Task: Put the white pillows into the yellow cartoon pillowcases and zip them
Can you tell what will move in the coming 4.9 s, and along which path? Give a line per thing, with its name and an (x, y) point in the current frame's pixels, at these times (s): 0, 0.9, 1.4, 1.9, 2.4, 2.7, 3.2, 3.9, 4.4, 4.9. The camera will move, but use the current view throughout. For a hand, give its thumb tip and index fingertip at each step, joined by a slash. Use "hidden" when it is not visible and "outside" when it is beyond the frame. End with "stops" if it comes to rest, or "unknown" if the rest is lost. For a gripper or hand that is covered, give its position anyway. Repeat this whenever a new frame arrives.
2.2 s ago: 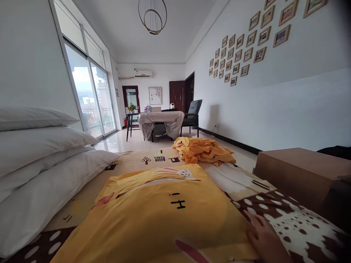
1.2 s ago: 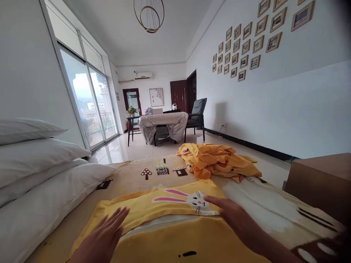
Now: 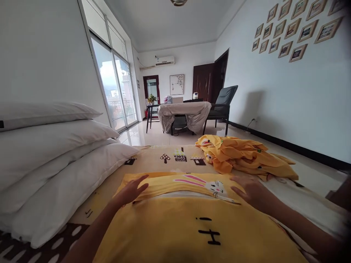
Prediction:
pillow in yellow rabbit pillowcase: (181, 219) (175, 218) (175, 209) (181, 209) (181, 212) (181, 210) (179, 208) (181, 211) (181, 208) (178, 210)
right hand: (232, 188)/(229, 182) (180, 216)/(177, 215) (170, 207)/(175, 208) (137, 211)/(136, 209) unknown

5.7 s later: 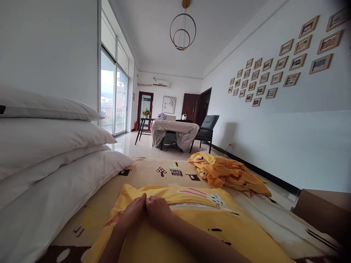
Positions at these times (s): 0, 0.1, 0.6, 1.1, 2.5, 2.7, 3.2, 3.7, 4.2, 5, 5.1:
pillow in yellow rabbit pillowcase: (177, 224) (177, 225) (176, 226) (176, 224) (185, 220) (185, 220) (182, 220) (189, 222) (200, 223) (202, 230) (202, 230)
left hand: (145, 201)/(147, 205) (145, 203)/(148, 205) (146, 198)/(144, 204) (146, 196)/(141, 204) (182, 194)/(183, 200) (182, 194)/(182, 201) (184, 195)/(182, 203) (183, 195)/(180, 204) (200, 206)/(203, 195) (218, 201)/(219, 209) (218, 200)/(218, 209)
right hand: (149, 208)/(146, 206) (149, 208)/(145, 205) (160, 204)/(160, 205) (176, 203)/(176, 205) (190, 203)/(188, 210) (188, 203)/(188, 210) (203, 205)/(203, 209) (220, 208)/(221, 215) (226, 211)/(225, 219) (232, 209)/(233, 214) (236, 209)/(238, 215)

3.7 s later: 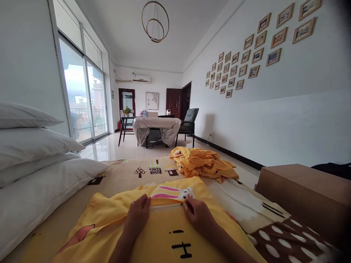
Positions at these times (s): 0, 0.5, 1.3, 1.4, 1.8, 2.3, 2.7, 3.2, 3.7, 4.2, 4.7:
pillow in yellow rabbit pillowcase: (152, 226) (162, 225) (164, 233) (164, 233) (163, 234) (166, 236) (165, 238) (164, 239) (163, 240) stops
left hand: (149, 198)/(145, 208) (162, 207)/(168, 194) (184, 197)/(185, 205) (184, 196)/(184, 205) (186, 198)/(186, 205) (198, 203)/(199, 208) (195, 203)/(197, 210) (195, 203)/(195, 211) (195, 204)/(196, 211) stops
right hand: (185, 204)/(186, 210) (190, 206)/(191, 214) (196, 202)/(196, 208) (199, 201)/(201, 207) (204, 204)/(206, 210) (205, 205)/(207, 211) (202, 205)/(206, 212) (212, 205)/(213, 209) (207, 207)/(209, 211) stops

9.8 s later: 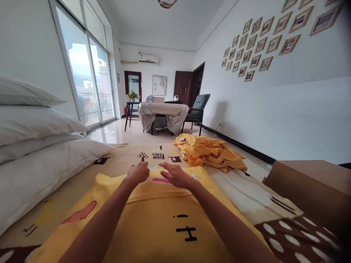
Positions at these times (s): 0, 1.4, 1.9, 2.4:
pillow in yellow rabbit pillowcase: (155, 216) (152, 201) stops
left hand: (144, 171)/(146, 168) (149, 170)/(153, 170) (129, 179)/(132, 180) unknown
right hand: (164, 174)/(161, 167) (163, 174)/(162, 173) (180, 175)/(179, 172) (201, 173)/(201, 169)

